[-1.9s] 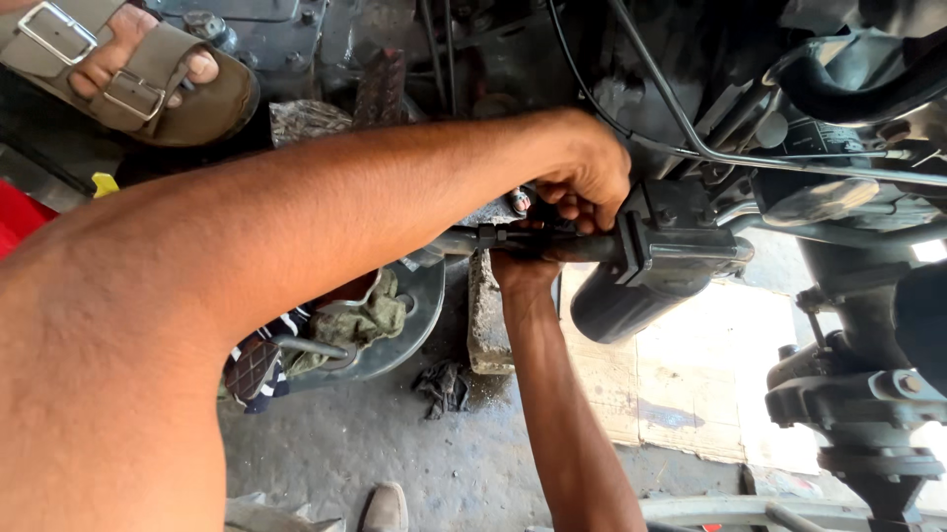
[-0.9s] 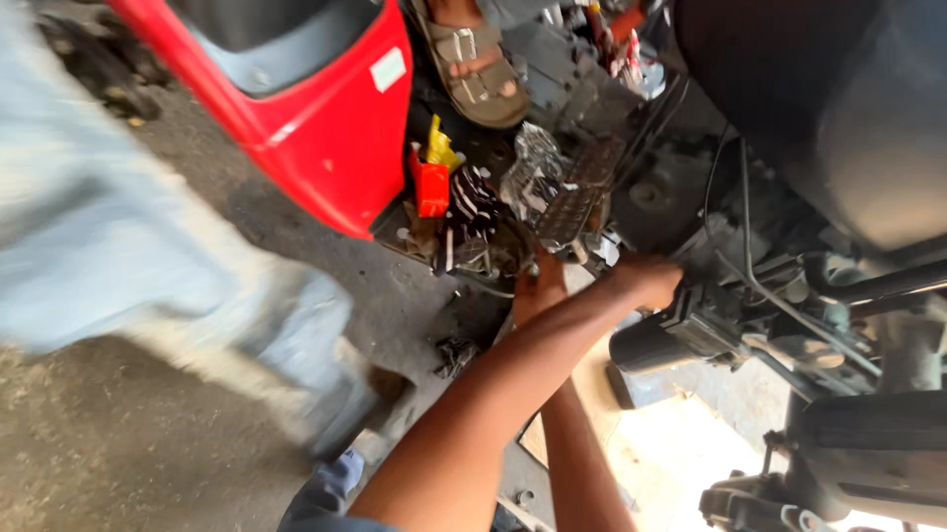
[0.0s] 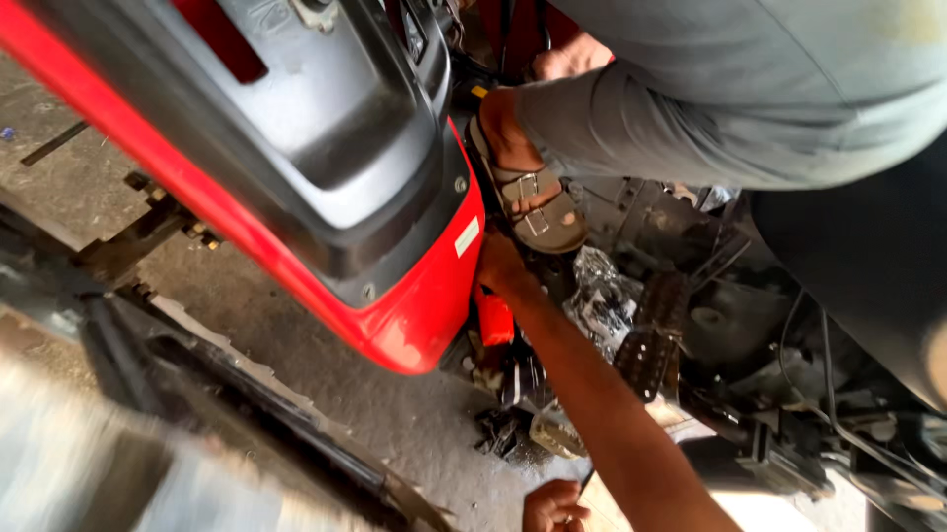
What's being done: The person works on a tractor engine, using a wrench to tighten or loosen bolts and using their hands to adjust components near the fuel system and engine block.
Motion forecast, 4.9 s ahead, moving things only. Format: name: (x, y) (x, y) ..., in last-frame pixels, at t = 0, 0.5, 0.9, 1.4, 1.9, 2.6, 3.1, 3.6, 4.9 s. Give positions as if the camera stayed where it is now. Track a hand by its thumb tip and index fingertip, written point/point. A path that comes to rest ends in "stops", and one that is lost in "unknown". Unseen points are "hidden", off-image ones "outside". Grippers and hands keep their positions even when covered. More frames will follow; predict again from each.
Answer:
L-shaped metal hex key wrench: hidden (598, 492) (650, 469) (730, 434) (680, 417) (691, 423) (698, 429) (706, 428) (689, 421)
left hand: (579, 507)/(573, 483) (590, 499)/(582, 480) (599, 510)/(604, 492) (730, 433)/(724, 435) (670, 405)/(672, 408) (679, 414)/(680, 410) (679, 416)/(684, 418) (685, 416)/(690, 418) (672, 409)/(679, 409)
right hand: (467, 250)/(464, 233) (482, 238)/(489, 235) (585, 319)/(589, 313) (748, 466)/(753, 458) (734, 430)/(727, 420) (738, 429)/(730, 420) (746, 405)/(736, 395) stops

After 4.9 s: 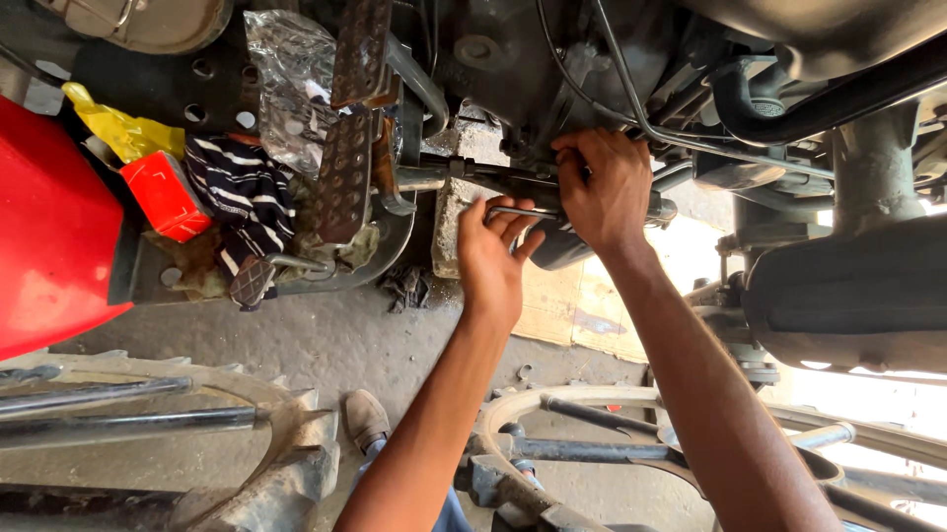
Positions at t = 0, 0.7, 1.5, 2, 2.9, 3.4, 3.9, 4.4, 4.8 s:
L-shaped metal hex key wrench: (522, 211) (537, 212) (529, 214) (532, 212) (533, 214) (533, 214) (534, 218) (519, 208) (524, 170)
left hand: (493, 208)/(508, 200) (515, 200)/(517, 205) (500, 218)/(505, 221) (478, 209)/(507, 202) (506, 198)/(502, 226) (509, 198)/(499, 223) (505, 206)/(512, 212) (488, 190)/(502, 204) (492, 140)/(507, 161)
right hand: (574, 153)/(562, 148) (579, 151)/(565, 145) (580, 154)/(565, 148) (580, 152)/(567, 147) (578, 149)/(566, 144) (579, 152)/(564, 146) (580, 152)/(564, 144) (596, 149)/(577, 131) (591, 150)/(574, 133)

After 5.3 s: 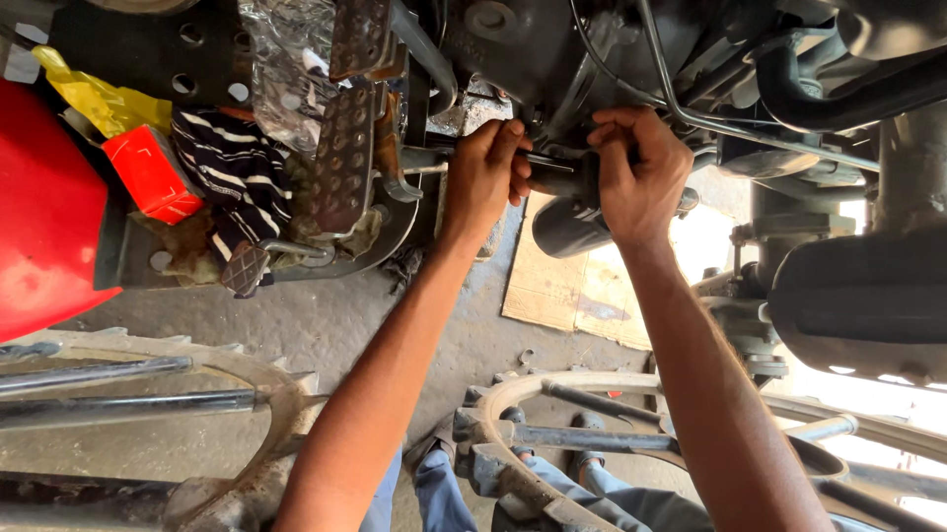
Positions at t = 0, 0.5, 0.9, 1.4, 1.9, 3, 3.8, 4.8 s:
left hand: (517, 121)/(529, 148) (529, 137)/(539, 146) (524, 131)/(541, 146) (526, 132)/(542, 148) (525, 142)/(542, 148) (520, 159)/(532, 154) (516, 138)/(506, 173) (510, 157)/(522, 163)
right hand: (620, 138)/(602, 118) (620, 139)/(603, 121) (615, 143)/(596, 125) (608, 140)/(592, 127) (593, 143)/(583, 128) (599, 131)/(585, 125) (599, 131)/(584, 125) (593, 126)/(580, 120)

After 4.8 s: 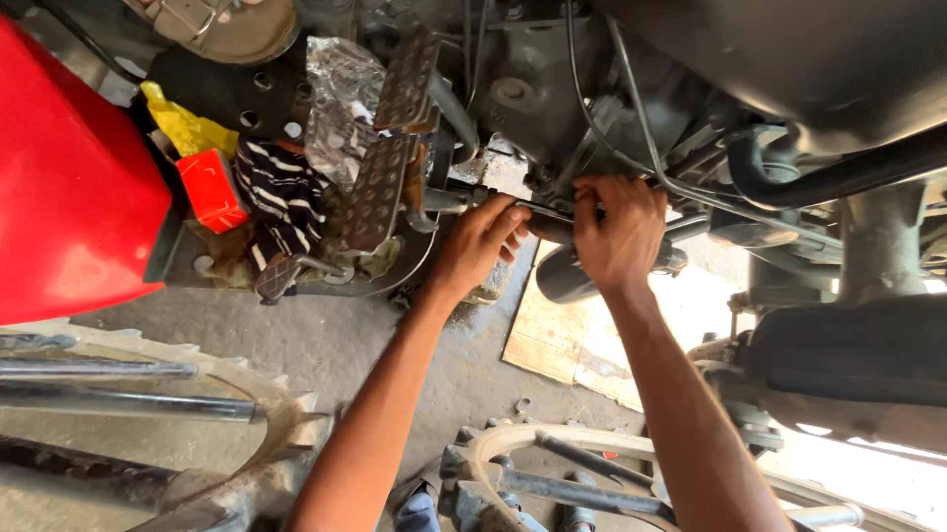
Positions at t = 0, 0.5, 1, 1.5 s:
L-shaped metal hex key wrench: (540, 210) (538, 209) (466, 291) hidden
left hand: (517, 209)/(527, 216) (506, 215)/(520, 201) (432, 296)/(445, 279) (357, 462)/(370, 447)
right hand: (591, 192)/(581, 185) (591, 194)/(582, 188) (477, 274)/(476, 250) (362, 254)/(367, 235)

